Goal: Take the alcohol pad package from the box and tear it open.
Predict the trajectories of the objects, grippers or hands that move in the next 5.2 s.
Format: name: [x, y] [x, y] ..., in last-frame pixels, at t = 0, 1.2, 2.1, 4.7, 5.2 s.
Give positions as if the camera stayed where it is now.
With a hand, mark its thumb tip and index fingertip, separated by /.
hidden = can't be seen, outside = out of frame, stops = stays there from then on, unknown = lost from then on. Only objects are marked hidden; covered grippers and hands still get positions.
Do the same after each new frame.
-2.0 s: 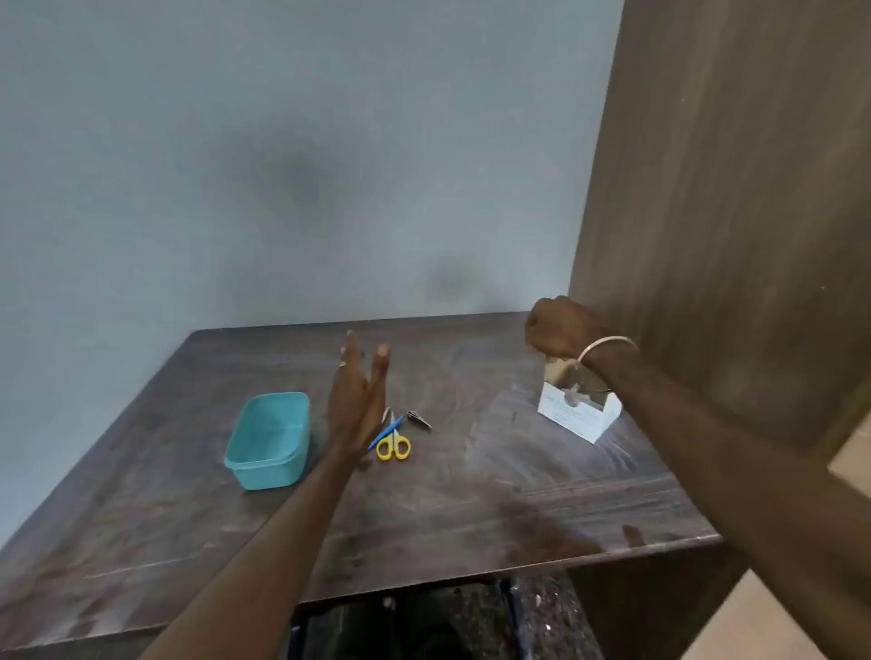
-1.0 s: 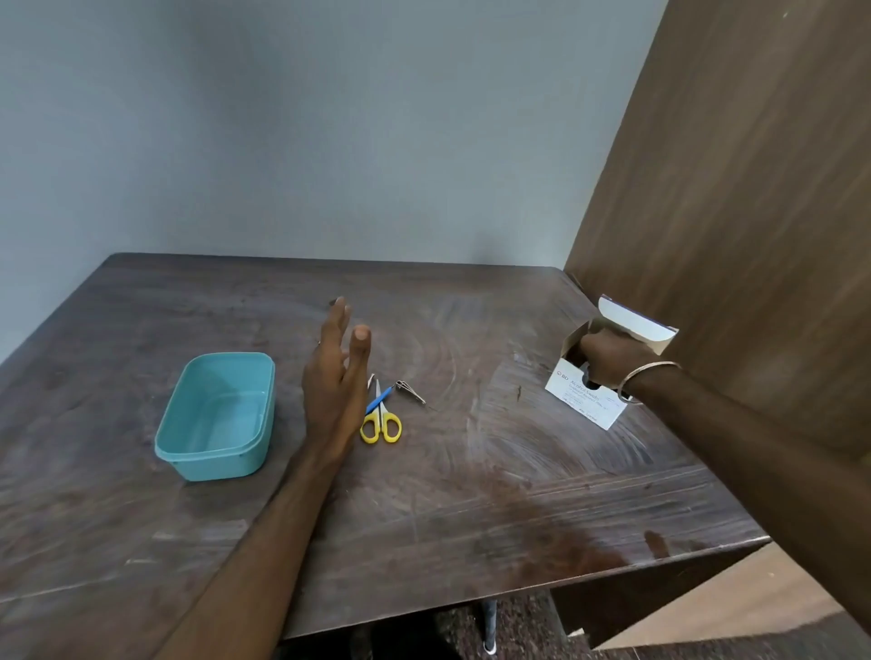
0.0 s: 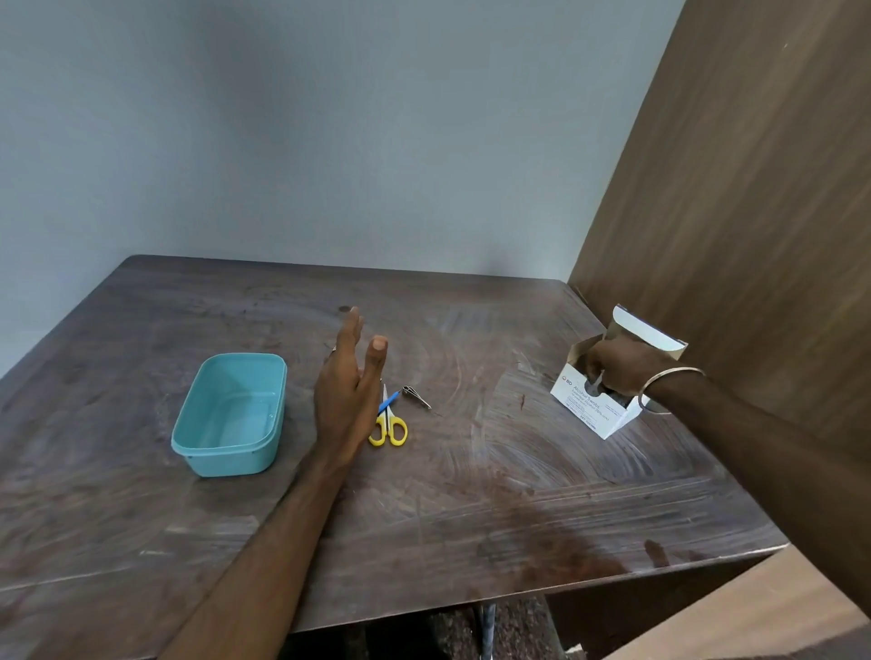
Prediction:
white alcohol pad packet: hidden hidden [493, 362] [481, 343] [447, 340]
left hand: [375, 335]/[358, 309] [379, 337]/[358, 309] [476, 359]/[475, 359] [443, 311]/[436, 301] [426, 346]/[429, 336]
right hand: [599, 374]/[589, 375] [619, 376]/[606, 381] [493, 349]/[496, 344] [454, 339]/[455, 339] [434, 342]/[434, 338]

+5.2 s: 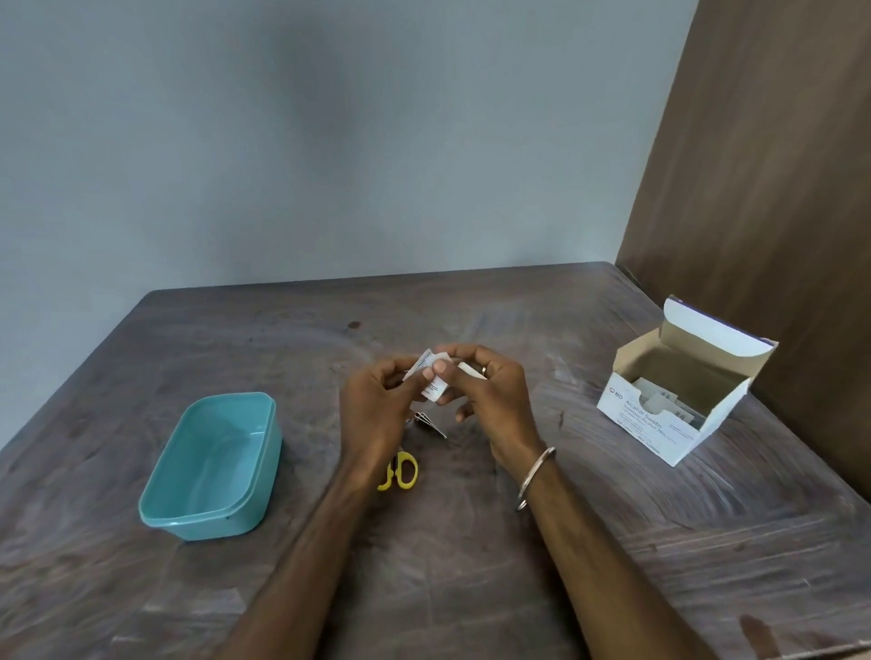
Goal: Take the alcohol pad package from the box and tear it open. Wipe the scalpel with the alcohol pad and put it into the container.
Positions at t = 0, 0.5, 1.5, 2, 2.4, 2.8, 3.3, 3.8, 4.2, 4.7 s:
white alcohol pad packet: [429, 374] [398, 379] [439, 386] [452, 401] stops
small white alcohol pad: hidden [446, 361] [474, 360] [477, 374] [482, 372] [482, 370] [463, 359] [428, 357] [433, 371] [436, 366]
blue-handled flat-blade scalpel: [349, 451] [349, 451] [349, 451] [349, 451] [344, 458] [354, 424] [367, 380] [390, 366] [392, 377] [387, 377]
left hand: [430, 368]/[432, 356] [418, 371]/[419, 360] [389, 381]/[385, 383] [370, 413]/[366, 420] [362, 429]/[365, 418] [355, 428]/[356, 415] [379, 382]/[389, 386] [398, 366]/[408, 378] [402, 372]/[409, 369] [417, 379]/[409, 358]
right hand: [439, 362]/[440, 356] [449, 356]/[448, 350] [473, 356]/[473, 355] [472, 371]/[478, 376] [477, 364]/[485, 373] [477, 358]/[483, 370] [465, 355]/[459, 339] [425, 353]/[425, 343] [427, 360]/[426, 365] [430, 353]/[428, 363]

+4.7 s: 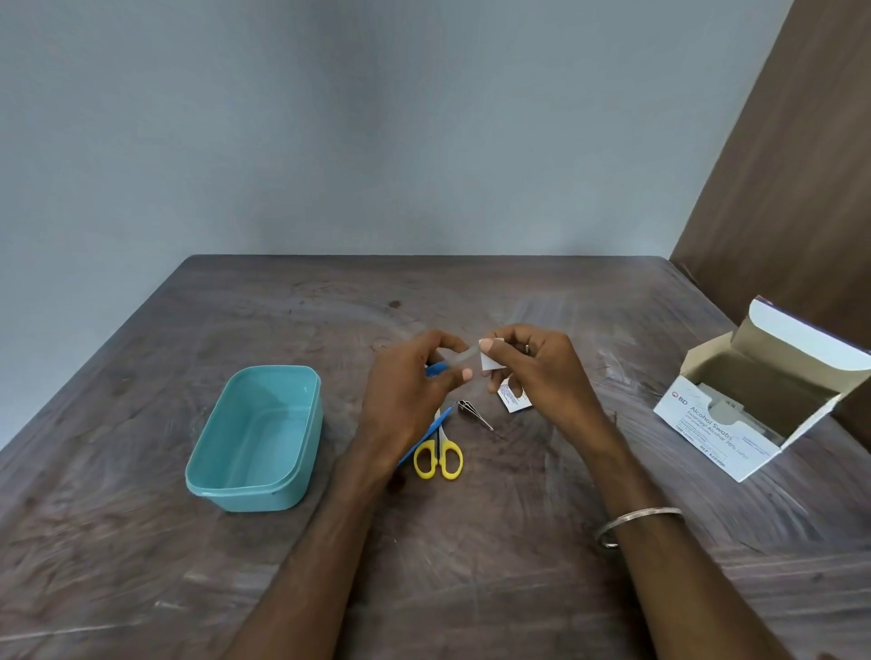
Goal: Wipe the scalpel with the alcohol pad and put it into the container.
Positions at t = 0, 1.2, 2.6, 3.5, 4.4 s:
small white alcohol pad: [491, 354] [504, 337] [497, 343] [505, 332] [505, 337]
blue-handled flat-blade scalpel: [450, 362] [466, 351] [471, 357] [479, 358] [478, 365]
left hand: [470, 366]/[462, 343] [457, 356]/[462, 351] [469, 366]/[467, 347] [467, 367]/[477, 358] [468, 364]/[478, 361]
right hand: [485, 340]/[483, 350] [502, 326]/[496, 337] [493, 335]/[493, 330] [502, 325]/[502, 321] [503, 329]/[501, 323]

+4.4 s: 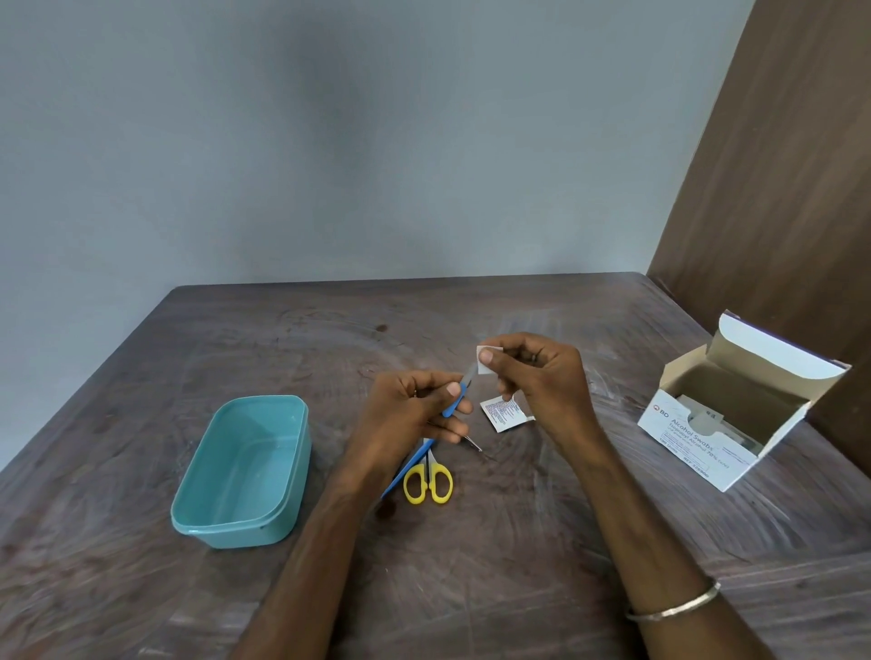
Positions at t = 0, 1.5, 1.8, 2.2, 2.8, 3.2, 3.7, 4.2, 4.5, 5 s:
small white alcohol pad: [489, 359] [459, 395] [455, 392] [461, 396] [458, 389] [463, 392] [463, 401] [451, 386] [452, 390] [457, 395]
blue-handled flat-blade scalpel: [463, 388] [440, 374] [440, 374] [427, 370] [447, 379] [443, 376] [435, 374] [434, 370] [429, 367] [427, 371]
left hand: [453, 387]/[463, 383] [430, 356]/[442, 375] [429, 359]/[441, 373] [417, 356]/[424, 364] [432, 369]/[446, 361] [425, 368]/[440, 359] [418, 361]/[430, 355] [425, 362]/[435, 357] [414, 358]/[424, 355] [413, 360]/[423, 359]
right hand: [485, 351]/[484, 345] [451, 392]/[450, 377] [451, 389]/[452, 379] [458, 389]/[450, 377] [453, 386]/[454, 395] [454, 389]/[455, 389] [455, 400]/[449, 382] [447, 384]/[453, 379] [449, 388]/[448, 375] [452, 391]/[451, 384]

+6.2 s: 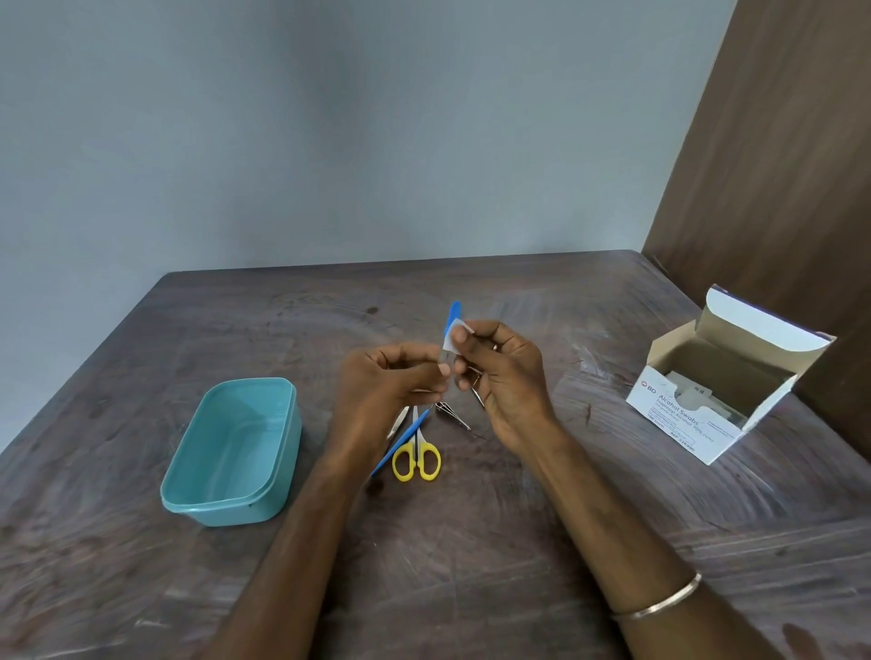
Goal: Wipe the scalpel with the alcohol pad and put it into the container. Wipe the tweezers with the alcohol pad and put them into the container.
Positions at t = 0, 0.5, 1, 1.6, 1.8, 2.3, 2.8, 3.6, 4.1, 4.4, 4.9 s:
small white alcohol pad: [456, 336] [459, 334] [456, 338] [461, 337] [460, 336] [461, 342] [461, 344] [451, 355] [456, 349] [452, 353] [456, 346]
blue-handled flat-blade scalpel: [450, 340] [306, 355] [257, 439] [261, 449] stops
slim blue tweezers tool: [400, 442] [400, 442] [400, 442] [400, 442] [400, 442] [425, 409] [442, 352] [433, 365] [428, 376] [424, 384] [418, 394]
left hand: [442, 368]/[443, 358] [308, 379]/[308, 374] [249, 470]/[234, 458] [285, 376]/[285, 379] [374, 406]/[365, 409] [421, 407]/[409, 415] [441, 352]/[443, 353] [430, 360]/[433, 355] [422, 359]/[433, 379] [424, 361]/[437, 378] [425, 360]/[438, 371]
right hand: [452, 334]/[456, 333] [456, 331]/[461, 330] [454, 334]/[457, 332] [456, 334]/[461, 330] [458, 334]/[461, 329] [458, 341]/[460, 326] [458, 340]/[460, 331] [444, 343]/[444, 355] [453, 341]/[451, 356] [448, 347]/[445, 348] [453, 341]/[449, 341]

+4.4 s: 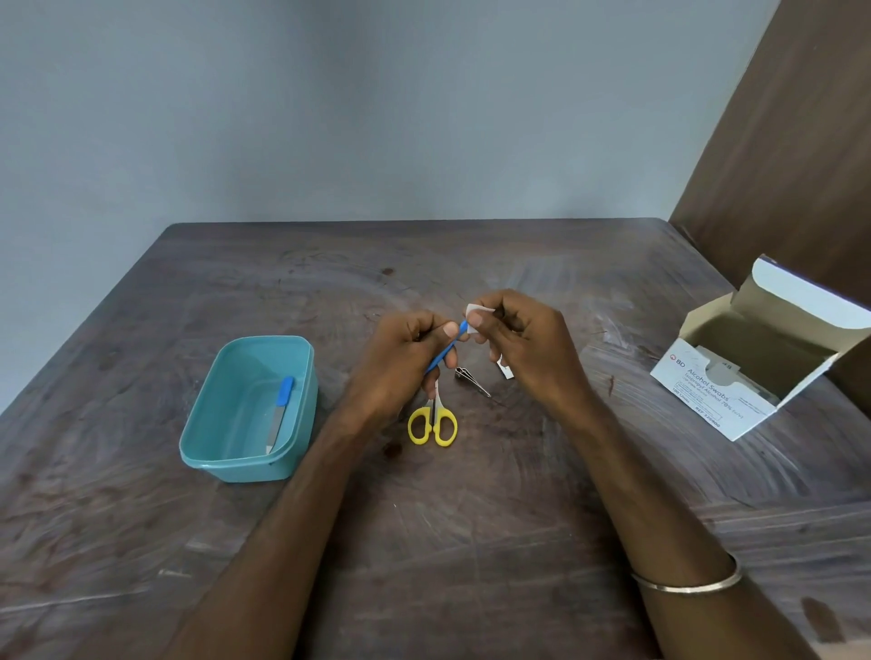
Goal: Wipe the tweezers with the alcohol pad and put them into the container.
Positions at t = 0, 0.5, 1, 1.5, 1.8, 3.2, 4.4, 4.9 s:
small white alcohol pad: [478, 317] [482, 311] [466, 317] [485, 301] [487, 300] [494, 300] [480, 303] [446, 338]
slim blue tweezers tool: [448, 348] [441, 357] [440, 357] [467, 322] [470, 316] [474, 321] [475, 323] [451, 352]
left hand: [448, 324]/[461, 342] [449, 323]/[462, 335] [448, 325]/[451, 324] [460, 331]/[466, 325] [460, 328]/[470, 319] [475, 336]/[472, 314] [471, 328]/[462, 312] [446, 304]/[447, 310]
right hand: [473, 311]/[470, 312] [479, 305]/[475, 305] [462, 313]/[461, 313] [484, 297]/[479, 299] [488, 293]/[477, 305] [493, 292]/[516, 302] [482, 297]/[464, 308] [444, 332]/[445, 345]

